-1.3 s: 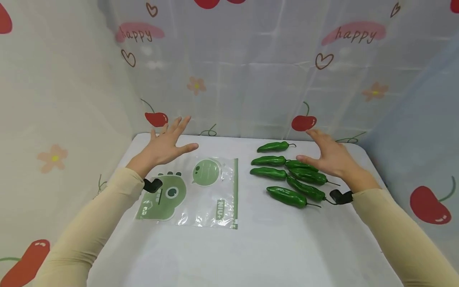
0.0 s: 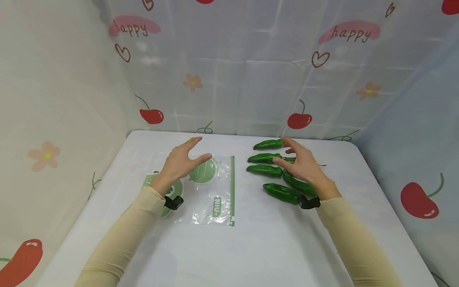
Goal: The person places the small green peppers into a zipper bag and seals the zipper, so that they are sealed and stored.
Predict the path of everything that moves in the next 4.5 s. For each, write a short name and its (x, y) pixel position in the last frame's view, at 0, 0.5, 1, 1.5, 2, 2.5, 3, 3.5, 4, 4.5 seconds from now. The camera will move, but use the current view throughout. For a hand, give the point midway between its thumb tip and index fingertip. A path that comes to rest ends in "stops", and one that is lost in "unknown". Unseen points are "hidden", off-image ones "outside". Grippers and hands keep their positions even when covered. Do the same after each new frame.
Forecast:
left hand: (208, 146) (215, 151) (221, 155) (224, 160) (228, 166) (230, 171) (232, 174) (233, 178) (234, 181) (235, 183)
right hand: (279, 149) (273, 151) (265, 156) (257, 159) (251, 162) (245, 167) (241, 170) (240, 174) (239, 176) (240, 178)

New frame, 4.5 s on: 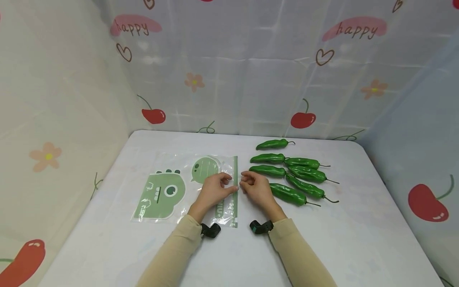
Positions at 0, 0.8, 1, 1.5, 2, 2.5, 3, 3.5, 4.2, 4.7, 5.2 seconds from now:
left hand: (237, 184) (238, 185) (237, 185) (234, 184) (234, 180) (233, 176) (229, 175) (225, 175) (230, 176) stops

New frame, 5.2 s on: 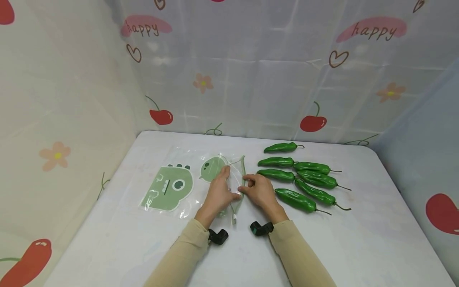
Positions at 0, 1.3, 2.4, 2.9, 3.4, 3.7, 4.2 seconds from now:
right hand: (243, 182) (243, 183) (254, 180) (269, 177) (285, 182) (294, 186) (303, 195)

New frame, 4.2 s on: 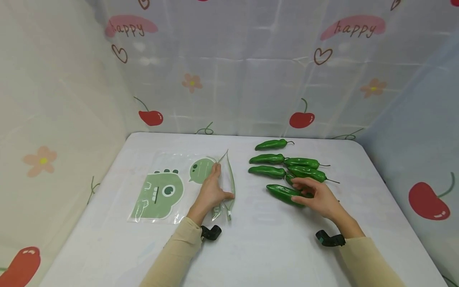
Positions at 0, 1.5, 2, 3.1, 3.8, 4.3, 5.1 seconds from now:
small green pepper: (286, 195) (283, 199) (283, 198) (274, 185) (256, 173) (245, 171) (241, 171)
right hand: (294, 190) (293, 202) (295, 199) (285, 186) (267, 174) (256, 171) (250, 170)

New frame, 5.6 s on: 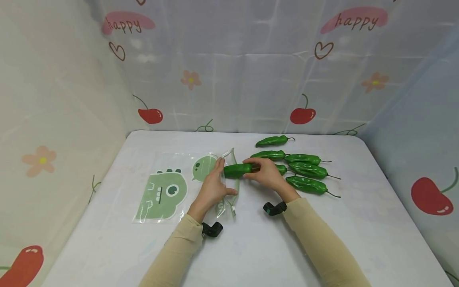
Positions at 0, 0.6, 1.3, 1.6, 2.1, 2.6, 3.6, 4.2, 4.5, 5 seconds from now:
small green pepper: (237, 170) (231, 170) (228, 169) (226, 168) (221, 167) (208, 166) (204, 166) stops
right hand: (245, 169) (243, 167) (243, 161) (244, 158) (238, 158) (231, 159) (236, 162) (250, 168) (262, 169) (278, 173)

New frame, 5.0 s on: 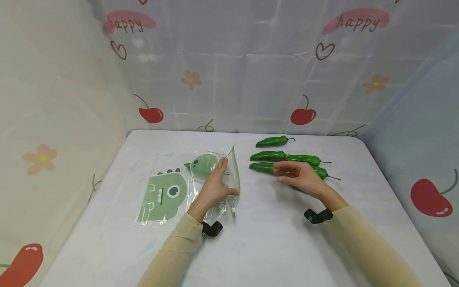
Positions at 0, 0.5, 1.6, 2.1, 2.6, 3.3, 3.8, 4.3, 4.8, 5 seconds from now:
small green pepper: (307, 186) (307, 186) (307, 186) (310, 187) (310, 187) (309, 187) (310, 186) (309, 181) (303, 178) (298, 175)
right hand: (278, 173) (296, 178) (320, 186) (320, 190) (322, 190) (322, 190) (323, 189) (322, 185) (315, 180) (310, 178)

